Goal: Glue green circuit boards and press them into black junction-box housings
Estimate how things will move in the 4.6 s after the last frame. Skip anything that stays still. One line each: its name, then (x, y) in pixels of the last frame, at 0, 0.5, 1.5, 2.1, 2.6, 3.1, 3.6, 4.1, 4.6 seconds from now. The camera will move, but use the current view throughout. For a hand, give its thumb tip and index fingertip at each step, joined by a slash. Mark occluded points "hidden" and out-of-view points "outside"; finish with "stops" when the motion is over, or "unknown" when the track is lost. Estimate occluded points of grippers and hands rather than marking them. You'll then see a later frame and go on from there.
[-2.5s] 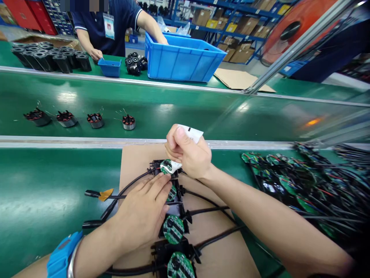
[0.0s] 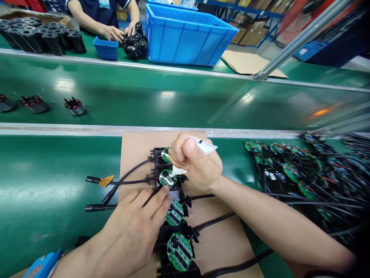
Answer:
white glue tube: (195, 153) (205, 159) (213, 239) (218, 228) hidden outside hidden hidden hidden
left hand: (155, 220)/(172, 198) (156, 227)/(172, 204) (161, 271)/(176, 237) (159, 270)/(175, 239) outside outside outside outside outside
right hand: (187, 139)/(185, 162) (199, 144)/(194, 167) (210, 228)/(201, 240) (215, 220)/(202, 230) unknown

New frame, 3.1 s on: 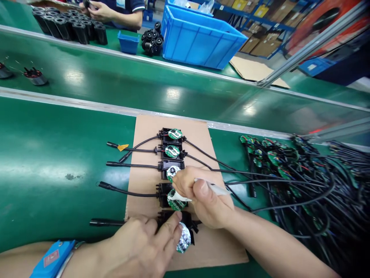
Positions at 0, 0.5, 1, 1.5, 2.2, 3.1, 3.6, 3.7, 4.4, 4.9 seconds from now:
white glue tube: (203, 191) (222, 197) (228, 200) (211, 236) (232, 247) outside (209, 136) (224, 119) (230, 136) (230, 136)
round green circuit board with cables: (182, 238) (182, 238) (182, 238) (182, 238) (182, 238) (182, 238) (182, 238) (182, 238) (185, 231) (180, 227)
left hand: (165, 250)/(181, 227) (161, 248)/(180, 227) (162, 260)/(181, 243) outside/(181, 270) outside/(182, 270) outside (225, 161)/(213, 154) (206, 174)/(200, 166) (156, 237)/(160, 241) (161, 232)/(161, 236)
right hand: (199, 185)/(193, 201) (224, 190)/(213, 208) (234, 196)/(219, 215) (206, 244)/(201, 256) (233, 252)/(227, 264) outside (216, 144)/(218, 130) (221, 128)/(224, 121) (227, 245)/(215, 245) (211, 257)/(205, 261)

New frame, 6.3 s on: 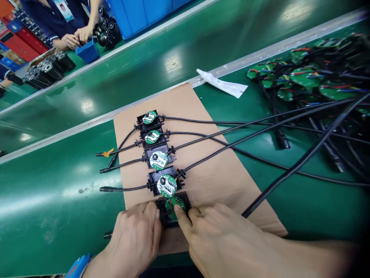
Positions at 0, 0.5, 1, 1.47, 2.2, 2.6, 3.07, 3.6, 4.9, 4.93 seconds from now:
left hand: (154, 212)/(156, 223) (155, 214)/(158, 211) (168, 234)/(179, 225) (174, 237)/(188, 213) (176, 240)/(191, 212) (147, 213)/(154, 213) (147, 203)/(152, 202) (138, 194)/(145, 197) (141, 189)/(151, 182) (142, 188)/(151, 184)
right hand: (199, 243)/(184, 223) (202, 239)/(186, 224) (202, 233)/(204, 242) (209, 215)/(204, 223) (203, 207)/(194, 213) (167, 243)/(157, 215) (177, 224)/(166, 215) (201, 199)/(197, 201) (176, 196)/(169, 187) (176, 196)/(168, 187)

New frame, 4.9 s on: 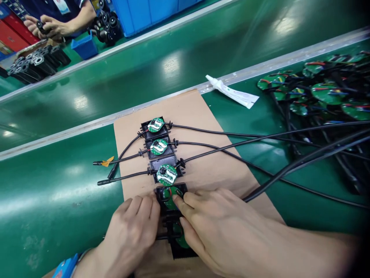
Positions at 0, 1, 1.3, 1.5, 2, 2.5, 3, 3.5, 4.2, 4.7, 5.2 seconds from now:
left hand: (148, 208)/(157, 201) (162, 217)/(179, 215) (163, 222)/(185, 200) (167, 222)/(185, 200) (164, 222)/(186, 204) (138, 181)/(144, 180) (147, 178)/(149, 183) (145, 174)/(151, 171) (141, 183)/(153, 168) (152, 181)/(163, 170) (159, 182)/(171, 183)
right hand: (187, 218)/(176, 205) (197, 200)/(203, 211) (208, 202)/(204, 207) (206, 201)/(202, 202) (200, 191)/(198, 202) (202, 165)/(193, 169) (195, 176)/(195, 182) (180, 180)/(174, 176) (180, 182)/(174, 178) (192, 180)/(179, 174) (187, 164)/(190, 173)

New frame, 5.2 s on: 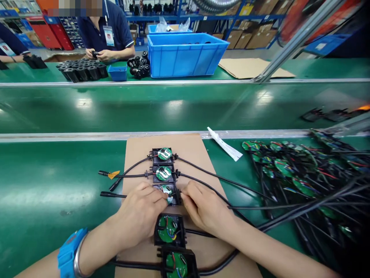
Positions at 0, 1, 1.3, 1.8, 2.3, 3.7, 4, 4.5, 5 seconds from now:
round green circuit board with cables: (166, 193) (166, 193) (166, 205) stops
left hand: (158, 206)/(168, 209) (161, 215)/(176, 200) (143, 178)/(150, 173) (152, 173)/(152, 169) (152, 171)/(151, 167) (147, 178)/(152, 177) (157, 180)/(163, 176) (158, 184)/(165, 187) (158, 183)/(166, 186)
right hand: (186, 195)/(187, 204) (186, 195)/(181, 200) (187, 178)/(184, 177) (189, 182)/(187, 188) (180, 178)/(173, 175) (173, 186)/(167, 182) (179, 188)/(167, 180) (182, 182)/(179, 185) (181, 173)/(183, 187)

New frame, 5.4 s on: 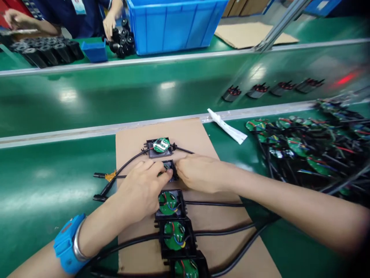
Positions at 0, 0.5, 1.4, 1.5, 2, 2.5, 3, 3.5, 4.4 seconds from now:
round green circuit board with cables: (161, 145) (161, 145) (159, 148) (159, 149) (159, 149) (159, 156) (158, 156) (158, 156) (161, 157)
round green circuit board with tagged cable: (166, 170) (164, 173) (162, 180) stops
left hand: (153, 185)/(171, 174) (154, 188)/(173, 178) (140, 148)/(143, 149) (142, 150)/(143, 150) (143, 153)/(145, 152) (144, 152)/(145, 158) (143, 154)/(139, 159) (140, 170)/(150, 156) (154, 167)/(161, 165)
right hand: (183, 176)/(185, 183) (182, 169)/(178, 176) (177, 146)/(178, 151) (175, 146)/(176, 150) (168, 152)/(162, 152) (170, 164)/(165, 162) (169, 163)/(165, 161) (168, 164)/(165, 162) (175, 155)/(174, 161)

